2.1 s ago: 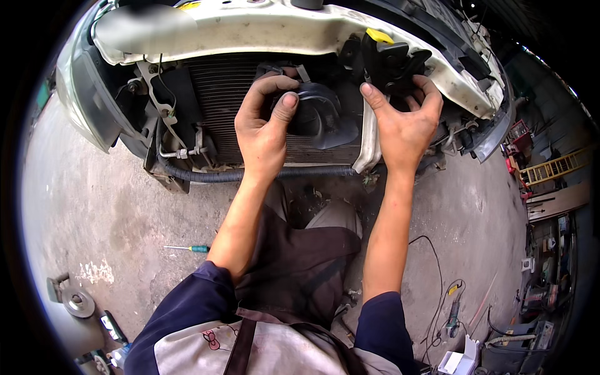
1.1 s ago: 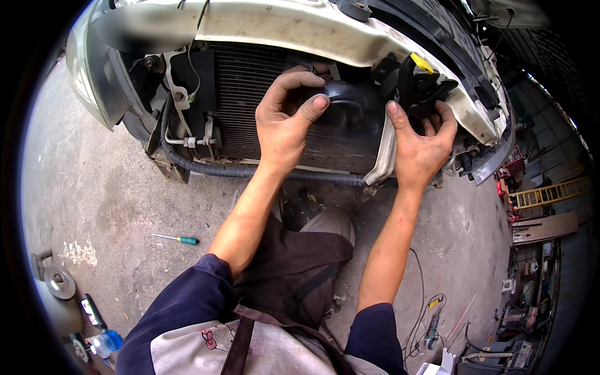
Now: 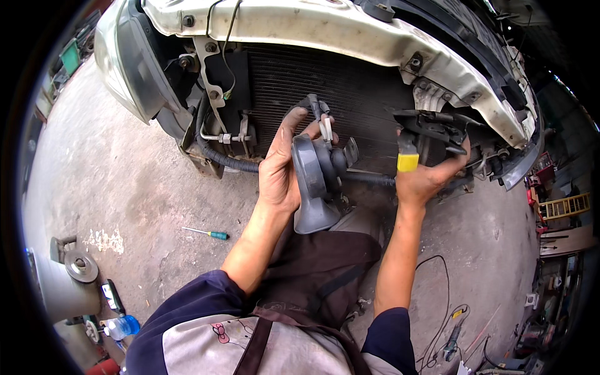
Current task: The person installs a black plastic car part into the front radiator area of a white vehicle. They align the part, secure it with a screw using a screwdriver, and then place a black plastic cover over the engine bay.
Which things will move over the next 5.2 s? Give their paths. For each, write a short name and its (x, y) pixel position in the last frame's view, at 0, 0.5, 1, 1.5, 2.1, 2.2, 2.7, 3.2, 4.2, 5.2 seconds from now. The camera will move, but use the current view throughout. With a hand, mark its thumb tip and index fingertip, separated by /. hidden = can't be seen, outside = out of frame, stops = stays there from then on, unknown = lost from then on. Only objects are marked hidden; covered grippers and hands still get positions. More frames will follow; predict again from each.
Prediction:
black plastic car horn with bracket and wires: (314, 175) (306, 197) (313, 205) (312, 221) (266, 248) (263, 250) (280, 197) (379, 111) (379, 103) (381, 104)
black hood latch with yellow-tipped lever: (433, 137) (427, 186) (439, 201) stops
left hand: (277, 130)/(301, 109) (275, 160)/(292, 138) (288, 173)/(301, 148) (290, 186)/(311, 164) (285, 196)/(264, 217) (279, 198)/(270, 228) (257, 133)/(286, 166) (326, 70)/(364, 86) (390, 118)/(368, 89) (401, 123)/(378, 87)
right hand: (402, 133)/(455, 131) (407, 192)/(444, 187) (439, 227)/(446, 219) (332, 195)/(343, 213) (293, 256)/(310, 261) (286, 267)/(307, 271) (313, 190)/(320, 212) (378, 139)/(414, 118) (399, 145)/(420, 136) (415, 153)/(429, 142)

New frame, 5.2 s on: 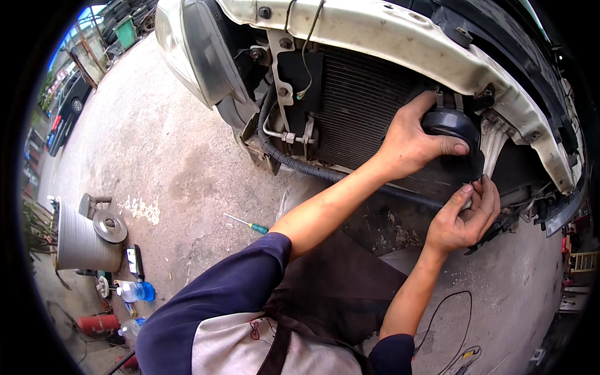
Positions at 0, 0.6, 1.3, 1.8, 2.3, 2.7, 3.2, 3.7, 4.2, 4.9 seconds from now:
black plastic car horn with bracket and wires: (450, 130) (434, 147) (395, 144) (307, 118) (332, 126) (326, 112) (318, 94) (330, 120) (314, 115) (423, 156)
left hand: (467, 153)/(448, 112) (452, 180)/(437, 119) (401, 167)/(392, 114) (267, 124)/(292, 100) (298, 140)/(321, 111) unknown
right hand: (475, 185)/(489, 176) (478, 187)/(488, 176) (475, 190)/(484, 178) (475, 190)/(480, 176) (475, 192)/(478, 177) (474, 194)/(475, 178) (473, 192)/(475, 178) (474, 194)/(475, 179) (471, 193)/(473, 177) (457, 199)/(463, 186)

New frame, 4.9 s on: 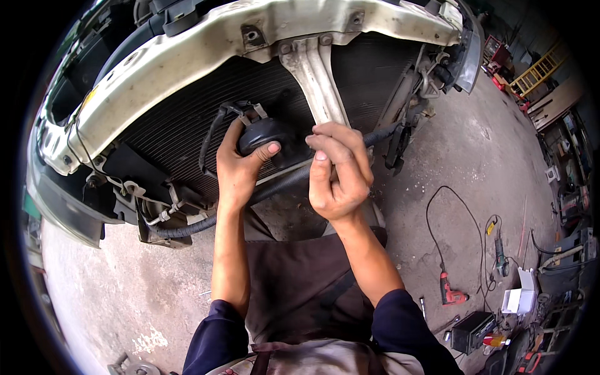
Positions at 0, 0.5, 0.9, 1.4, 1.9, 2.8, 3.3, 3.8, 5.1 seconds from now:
black plastic car horn with bracket and wires: (267, 139) (256, 154) (305, 213) (314, 216) (293, 220) (254, 121) (248, 124) (258, 104) (307, 242)
left hand: (284, 142)/(261, 120) (266, 171)/(240, 127) (320, 240)/(291, 186) (328, 238)/(300, 190) (304, 244)/(280, 196) (251, 131)/(240, 99) (246, 141)/(226, 99) (256, 118)/(233, 86) (284, 260)/(292, 234)
right hand: (322, 152)/(315, 137) (343, 184)/(347, 172) (352, 183)/(344, 172) (342, 207)/(332, 195) (355, 105)/(352, 96) (335, 89)/(329, 88) (335, 89)/(330, 86) (335, 89)/(328, 88) (326, 240)/(325, 231)

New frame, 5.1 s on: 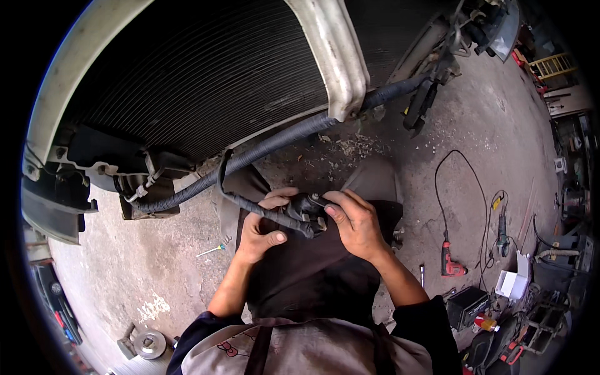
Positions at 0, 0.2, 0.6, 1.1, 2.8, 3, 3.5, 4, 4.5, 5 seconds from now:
black plastic car horn with bracket and wires: (304, 210) (291, 228) (291, 203) (289, 192) (281, 187) (281, 186) (275, 187) (290, 141) (252, 65) (244, 39)
left hand: (277, 233)/(287, 200) (271, 197)/(300, 201) (280, 185)/(293, 184) (280, 177)/(290, 174) (267, 176)/(265, 168) (268, 175)/(265, 171) (261, 176)/(271, 169) (241, 157)/(247, 125) (286, 73)/(226, 36) (267, 48)/(221, 19)
right hand: (326, 208)/(326, 197) (310, 230)/(307, 217) (288, 232)/(306, 186) (288, 193)/(303, 179) (283, 184)/(306, 185) (283, 183)/(303, 187) (280, 186)/(301, 188) (241, 76)/(275, 67) outside (243, 50)/outside

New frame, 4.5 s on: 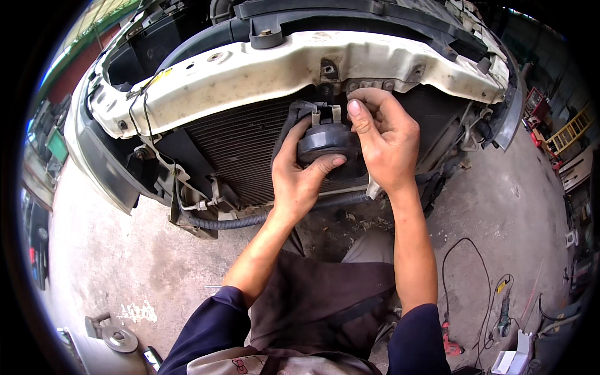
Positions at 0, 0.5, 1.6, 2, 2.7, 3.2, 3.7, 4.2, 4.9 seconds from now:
black plastic car horn with bracket and wires: (329, 147) (328, 128) (325, 129) (327, 129) (328, 131) (328, 160) (318, 150) (321, 146) (325, 142)
black hood latch with yellow-tipped lever: (432, 190) (432, 190) (432, 190) (432, 190) (438, 218) (403, 51) (358, 99) (378, 91) (367, 68)
left hand: (348, 158)/(311, 118) (340, 138)/(313, 105) (338, 142)/(309, 105) (339, 139)/(312, 103) (337, 145)/(316, 106) (337, 170)/(324, 129) (331, 164)/(308, 119) (331, 161)/(311, 116) (337, 158)/(313, 114)
right hand: (353, 102)/(352, 100) (329, 138)/(350, 102) (437, 208)/(433, 168) (416, 214)/(461, 182) (455, 200)/(446, 193) (440, 75)/(449, 58) (381, 138)/(389, 58) (385, 118)/(407, 44) (381, 105)/(378, 26)

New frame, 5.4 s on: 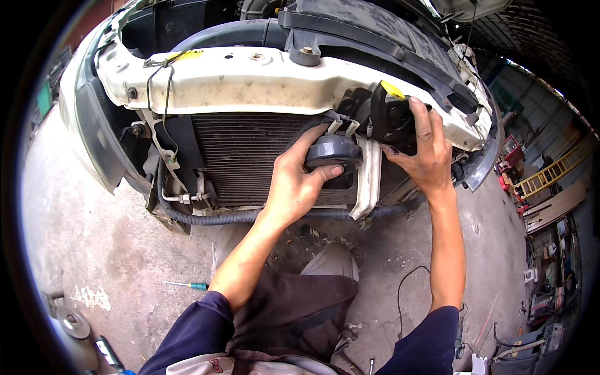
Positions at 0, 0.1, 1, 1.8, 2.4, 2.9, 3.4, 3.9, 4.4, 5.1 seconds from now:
black plastic car horn with bracket and wires: (334, 155) (334, 154) (332, 155) (334, 151) (331, 155) (336, 152) (335, 153) (331, 153) (319, 150) (326, 151)
black hood latch with yellow-tipped lever: (390, 118) (389, 118) (410, 124) (385, 119) (382, 115) (383, 109) (383, 110) (378, 111) (369, 104) (376, 109)
left hand: (342, 171)/(324, 127) (344, 170)/(325, 126) (340, 172)/(324, 128) (340, 168)/(326, 125) (341, 172)/(321, 128) (345, 168)/(324, 127) (348, 169)/(325, 127) (342, 169)/(320, 127) (335, 163)/(305, 125) (339, 166)/(313, 125)
right hand: (390, 143)/(412, 95) (392, 143)/(411, 95) (404, 143)/(443, 104) (390, 142)/(410, 95) (390, 141)/(406, 91) (386, 137)/(406, 86) (384, 139)/(406, 88) (383, 142)/(406, 89) (374, 139)/(401, 89) (387, 140)/(407, 90)

